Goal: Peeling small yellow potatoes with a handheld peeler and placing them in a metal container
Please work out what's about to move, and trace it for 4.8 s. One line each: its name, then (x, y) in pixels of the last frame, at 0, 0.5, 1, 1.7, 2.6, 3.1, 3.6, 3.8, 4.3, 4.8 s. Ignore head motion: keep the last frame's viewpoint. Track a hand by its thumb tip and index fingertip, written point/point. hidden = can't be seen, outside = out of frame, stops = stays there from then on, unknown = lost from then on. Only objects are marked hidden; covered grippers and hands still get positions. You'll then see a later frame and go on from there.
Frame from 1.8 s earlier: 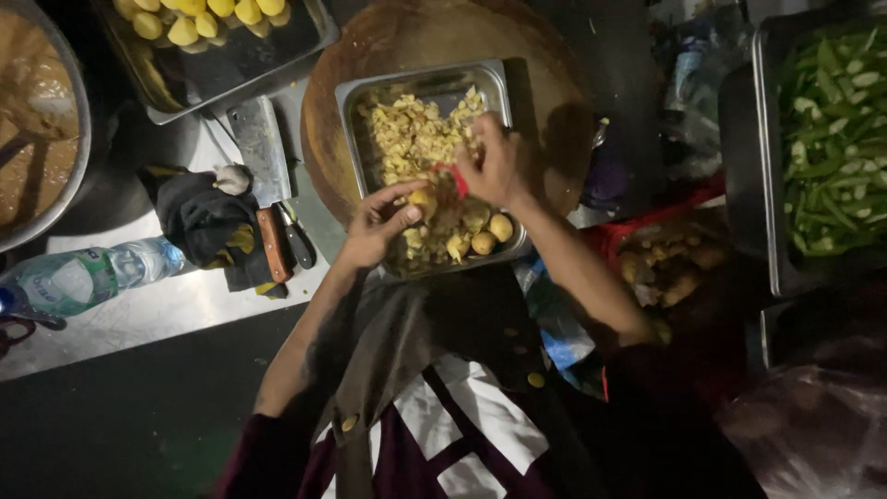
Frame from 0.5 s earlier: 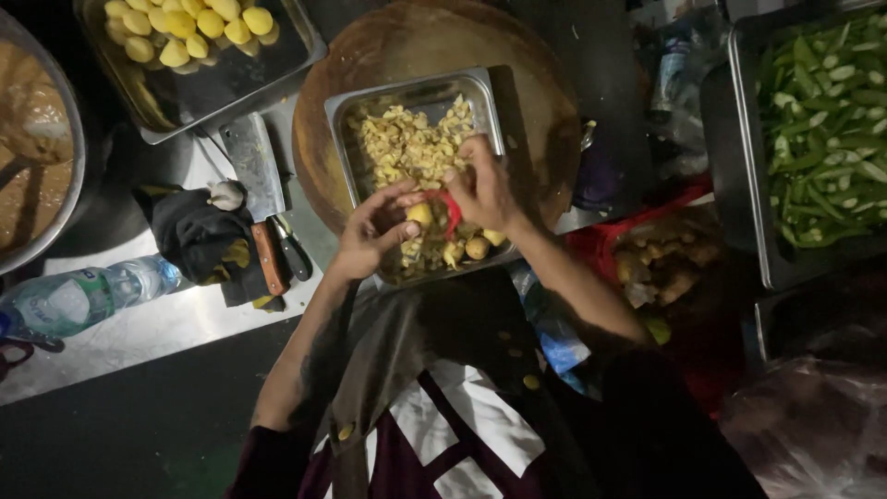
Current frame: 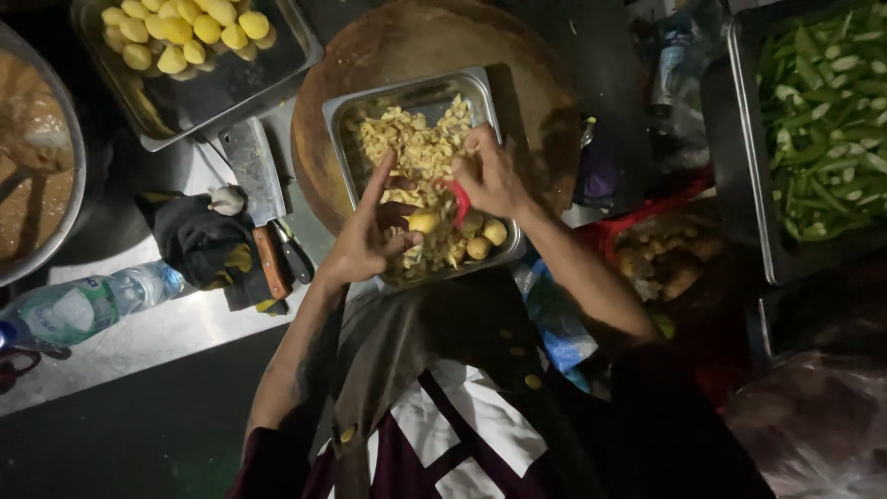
red handheld peeler: (459, 198) (455, 188) (443, 198) (456, 181) (454, 189) (454, 190) (449, 193) (436, 204) (441, 194) (448, 206)
small yellow potato: (424, 220) (403, 199) (408, 207) (408, 204) (417, 209) (406, 205) (409, 209) (406, 208) (407, 207) (411, 215)
left hand: (421, 237)/(394, 152) (405, 213)/(399, 180) (410, 221)/(401, 188) (407, 209)/(403, 186) (414, 223)/(406, 175) (410, 215)/(411, 187) (409, 218)/(410, 195) (413, 215)/(412, 193) (411, 221)/(406, 196) (416, 232)/(408, 188)
right hand: (449, 164)/(458, 151) (450, 159)/(461, 145) (438, 166)/(446, 149) (454, 148)/(466, 136) (449, 157)/(460, 142) (448, 160)/(461, 149) (443, 159)/(454, 141) (433, 174)/(440, 157) (433, 164)/(440, 152) (441, 170)/(449, 155)

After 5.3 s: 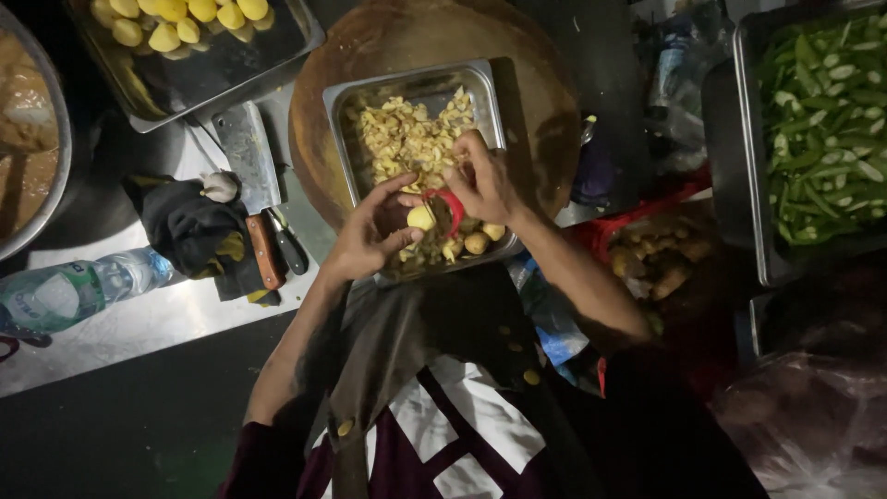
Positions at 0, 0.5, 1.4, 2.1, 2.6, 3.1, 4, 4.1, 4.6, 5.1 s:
red handheld peeler: (452, 205) (446, 209) (442, 198) (454, 197) (453, 196) (452, 198) (460, 189) (448, 199) (437, 199) (419, 196)
small yellow potato: (420, 218) (414, 201) (411, 198) (422, 205) (420, 203) (419, 208) (420, 207) (418, 206) (399, 200) (401, 194)
left hand: (420, 235)/(413, 174) (415, 212)/(417, 182) (416, 207)/(413, 184) (421, 215)/(419, 186) (418, 218)/(418, 188) (416, 215)/(418, 178) (423, 221)/(419, 181) (424, 222)/(419, 179) (391, 185)/(398, 178) (398, 185)/(414, 180)
right hand: (442, 163)/(450, 151) (441, 176)/(451, 159) (442, 166)/(453, 151) (451, 165)/(458, 153) (447, 163)/(458, 149) (450, 161)/(460, 147) (451, 152)/(461, 138) (439, 162)/(449, 150) (439, 169)/(448, 158) (408, 213)/(408, 184)

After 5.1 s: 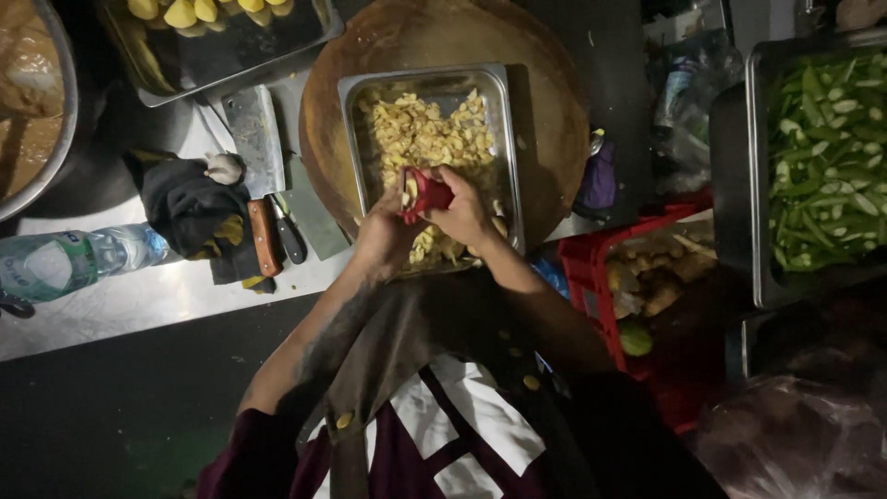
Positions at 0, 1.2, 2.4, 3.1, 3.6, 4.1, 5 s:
red handheld peeler: (427, 194) (456, 201) (466, 188) (450, 196) (452, 198) (459, 206) (459, 202)
small yellow potato: (410, 190) (427, 197) (434, 211) (419, 198) (424, 205) (427, 213) hidden
left hand: (408, 181)/(424, 178) (431, 205)/(432, 176) (431, 220)/(434, 179) (423, 205)/(423, 183) (427, 217)/(428, 184) (429, 230)/(420, 166) (415, 197)/(423, 213)
right hand: (414, 210)/(418, 181) (456, 158)/(467, 142) (458, 154)/(472, 138) (451, 164)/(465, 144) (451, 164)/(464, 143) (447, 164)/(457, 148) (462, 163)/(474, 144)

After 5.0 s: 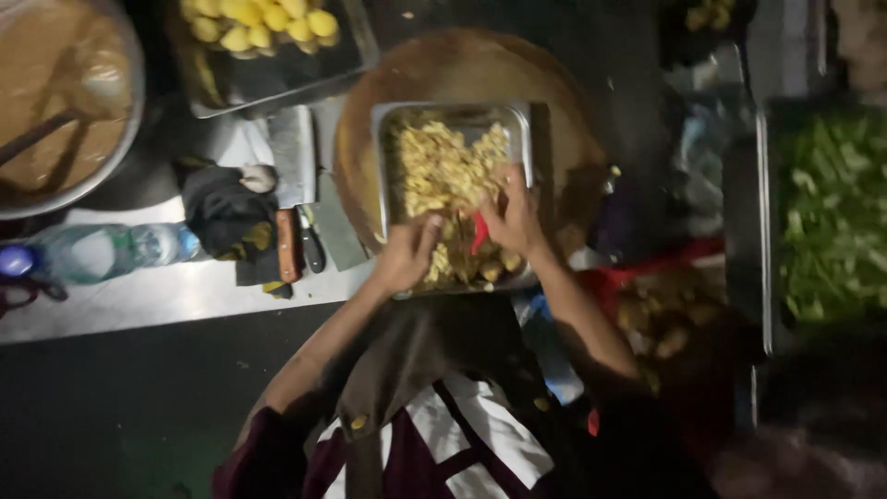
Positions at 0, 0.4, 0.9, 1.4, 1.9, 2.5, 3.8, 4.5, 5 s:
red handheld peeler: (480, 227) (503, 241) (549, 286) (640, 438) (612, 332) (522, 241) (486, 228) (514, 212) (491, 226)
left hand: (439, 219)/(445, 235) (345, 117)/(357, 127) (450, 195)/(420, 157) (612, 371)/(599, 384) (574, 324)/(560, 318) (487, 235)/(493, 207) (440, 197)/(475, 223) (475, 211)/(471, 221) (448, 193)/(459, 219)
right hand: (485, 191)/(498, 174) (517, 219)/(525, 212) (573, 265)/(576, 268) (662, 415)/(656, 421) (625, 315)/(635, 308) (527, 210)/(542, 194) (495, 198)/(507, 183) (530, 185)/(546, 174) (503, 194)/(516, 182)

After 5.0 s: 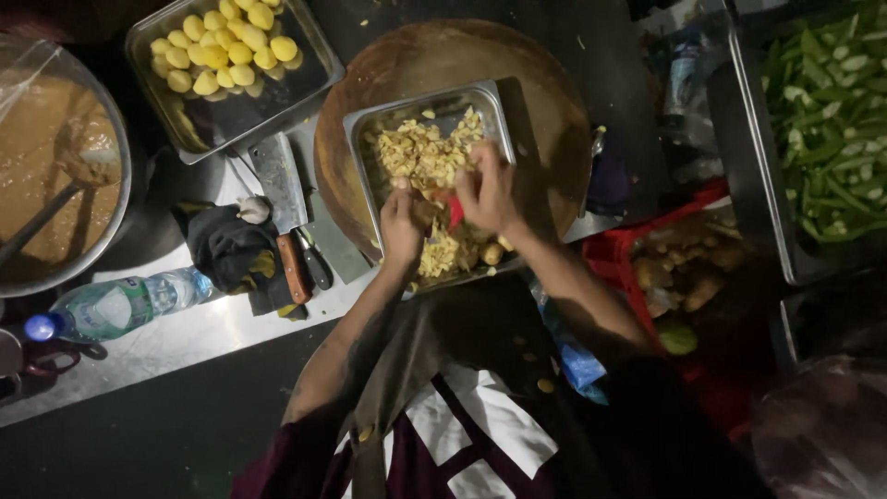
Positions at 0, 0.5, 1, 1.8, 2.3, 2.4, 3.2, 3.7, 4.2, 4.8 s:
red handheld peeler: (453, 205) (457, 195) (460, 197) (464, 194) (450, 206) (460, 188) (470, 191) (469, 196) (450, 216) (442, 225)
left hand: (403, 182)/(421, 204) (401, 187)/(422, 210) (406, 189)/(421, 205) (408, 187)/(419, 180) (404, 183)/(427, 201) (402, 184)/(426, 204) (405, 187)/(424, 186) (411, 191)/(428, 198) (398, 182)/(428, 202) (383, 194)/(416, 218)
right hand: (457, 172)/(467, 157) (457, 166)/(463, 154) (459, 165)/(467, 158) (465, 163)/(474, 151) (450, 174)/(458, 161) (456, 166)/(465, 153) (463, 162)/(476, 149) (466, 165)/(472, 159) (447, 190)/(457, 181) (442, 182)/(448, 173)

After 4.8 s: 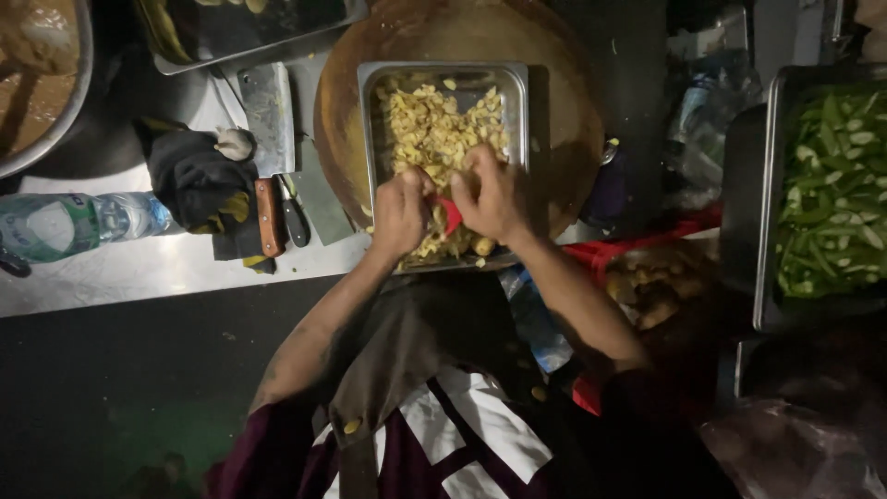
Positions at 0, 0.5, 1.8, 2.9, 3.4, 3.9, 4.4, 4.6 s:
red handheld peeler: (450, 212) (459, 208) (471, 153) (464, 187) (471, 197) (484, 190) (489, 192) (488, 177)
small yellow potato: hidden hidden (416, 189) (442, 188) (440, 190) (445, 194) (450, 194) (456, 200)
left hand: (402, 169)/(429, 200) (425, 189)/(432, 200) (424, 179)/(418, 166) (454, 191)/(440, 184) (442, 209)/(444, 171) (447, 216)/(443, 174) (459, 203)/(458, 168) (460, 206)/(460, 170)
right hand: (460, 166)/(468, 158) (461, 157)/(471, 146) (465, 174)/(467, 154) (449, 208)/(449, 184) (475, 173)/(490, 182) (482, 155)/(490, 140) (478, 152)/(498, 128) (479, 147)/(503, 123)

